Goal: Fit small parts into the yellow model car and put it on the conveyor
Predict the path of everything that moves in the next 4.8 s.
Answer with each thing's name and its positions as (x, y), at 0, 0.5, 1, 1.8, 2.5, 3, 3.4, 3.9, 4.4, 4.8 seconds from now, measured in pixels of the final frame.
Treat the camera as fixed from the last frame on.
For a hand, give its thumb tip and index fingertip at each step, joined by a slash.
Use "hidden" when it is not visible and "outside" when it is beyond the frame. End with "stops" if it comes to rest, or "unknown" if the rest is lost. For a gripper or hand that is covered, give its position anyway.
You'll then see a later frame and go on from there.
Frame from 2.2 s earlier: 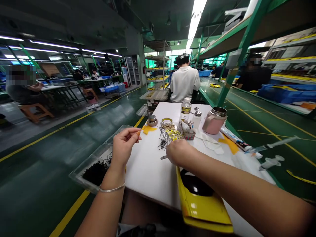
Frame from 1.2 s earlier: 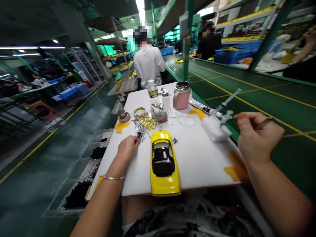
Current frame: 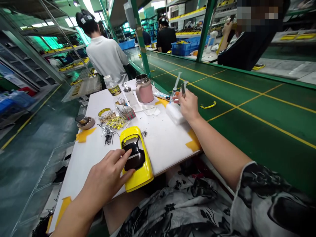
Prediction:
metal tweezers: (183, 92) (196, 95) (185, 118) (173, 147) (147, 163) (144, 164) (145, 163) (159, 148) (163, 145) (159, 143)
short syringe with purple tip: (181, 94) (188, 106) (181, 126) (162, 157) (142, 168) (140, 171) (141, 170) (148, 158) (152, 156) (150, 156)
left hand: (132, 165)/(131, 150) (134, 166)/(142, 155) (125, 168)/(135, 153) (123, 161)/(120, 143) (106, 149)/(110, 144) stops
right hand: (176, 89)/(174, 93) (180, 93)/(180, 98) (171, 121)/(171, 120) (176, 131)/(168, 154) (138, 161)/(136, 172) (135, 163)/(133, 174) (135, 162)/(134, 173) (149, 146)/(151, 154) (154, 143)/(156, 151) (148, 143)/(149, 153)

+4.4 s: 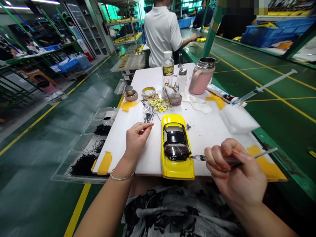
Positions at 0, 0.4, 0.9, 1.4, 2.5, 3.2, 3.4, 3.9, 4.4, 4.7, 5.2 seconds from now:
metal tweezers: (254, 157) (249, 151) (301, 128) (240, 141) (236, 143) (296, 133) outside (217, 188) (212, 171) (203, 177) (198, 175)
short syringe with purple tip: (215, 159) (213, 159) (239, 139) (218, 140) (216, 140) (252, 113) (264, 105) stops
thin black plastic strip: hidden hidden hidden (143, 119) (144, 119) (149, 123) (154, 134) (186, 182) (187, 159) (183, 159) (181, 159)
left hand: (151, 127)/(154, 125) (151, 127)/(154, 125) (150, 127)/(153, 124) (149, 127)/(150, 123) (149, 127)/(151, 124) (150, 126)/(145, 123) (152, 139)/(151, 138) (178, 183)/(184, 186) (159, 157)/(157, 148) (158, 154)/(156, 146) (161, 153)/(156, 141)
right hand: (232, 148)/(230, 157) (223, 144)/(221, 157) (266, 123)/(252, 137) (239, 126)/(236, 137) (241, 125)/(238, 136) unknown

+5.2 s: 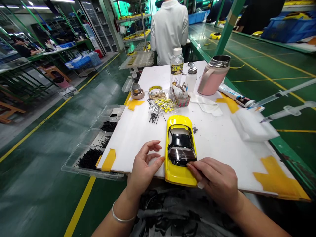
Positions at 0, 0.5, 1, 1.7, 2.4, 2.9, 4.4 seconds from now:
metal tweezers: (202, 183) (210, 179) (261, 177) (254, 131) (223, 125) stops
left hand: (164, 156)/(160, 143) (170, 159)/(168, 136) (171, 159)/(168, 136) (179, 155)/(169, 135) (171, 153)/(167, 144) stops
right hand: (191, 164)/(191, 167) (195, 162)/(194, 164) (255, 162)/(226, 161) (226, 133)/(225, 133) (207, 126)/(206, 128) stops

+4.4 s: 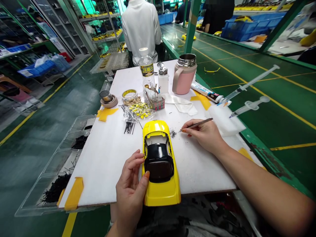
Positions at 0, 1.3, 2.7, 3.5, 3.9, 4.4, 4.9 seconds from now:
metal tweezers: (197, 124) (195, 124) (172, 133) (186, 128) (201, 145) (182, 157) (182, 155)
tiny black part: (177, 133) (178, 133) (172, 154) (177, 151) (174, 153) (170, 155) (171, 152)
right hand: (183, 129)/(183, 131) (182, 128)/(181, 128) (169, 149)/(169, 150) (175, 143)/(176, 143) (192, 148)/(185, 150) (180, 154)/(175, 156) (178, 153)/(175, 155)

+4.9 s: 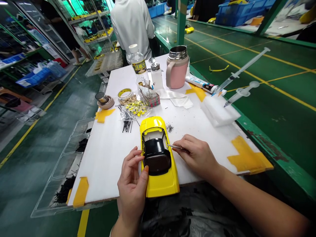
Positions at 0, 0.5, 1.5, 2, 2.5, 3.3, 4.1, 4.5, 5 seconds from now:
metal tweezers: (179, 147) (179, 147) (181, 147) (184, 170) (183, 171) (181, 170) (181, 172) (182, 176) (180, 173)
right hand: (175, 146)/(172, 148) (175, 146)/(172, 147) (176, 145)/(173, 148) (182, 159)/(171, 152) stops

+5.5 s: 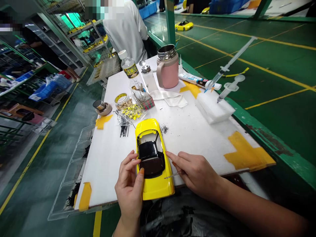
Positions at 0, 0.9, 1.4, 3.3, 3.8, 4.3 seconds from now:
metal tweezers: (176, 174) (176, 173) (175, 172) hidden (228, 153) (228, 151)
left hand: (142, 169)/(140, 163) (141, 169)/(140, 163) (141, 169)/(140, 163) (137, 173)/(129, 164) unknown
right hand: (177, 163)/(165, 155) (177, 162)/(165, 153) (177, 162)/(166, 155) outside (227, 161)/(214, 168) (220, 155)/(208, 157)

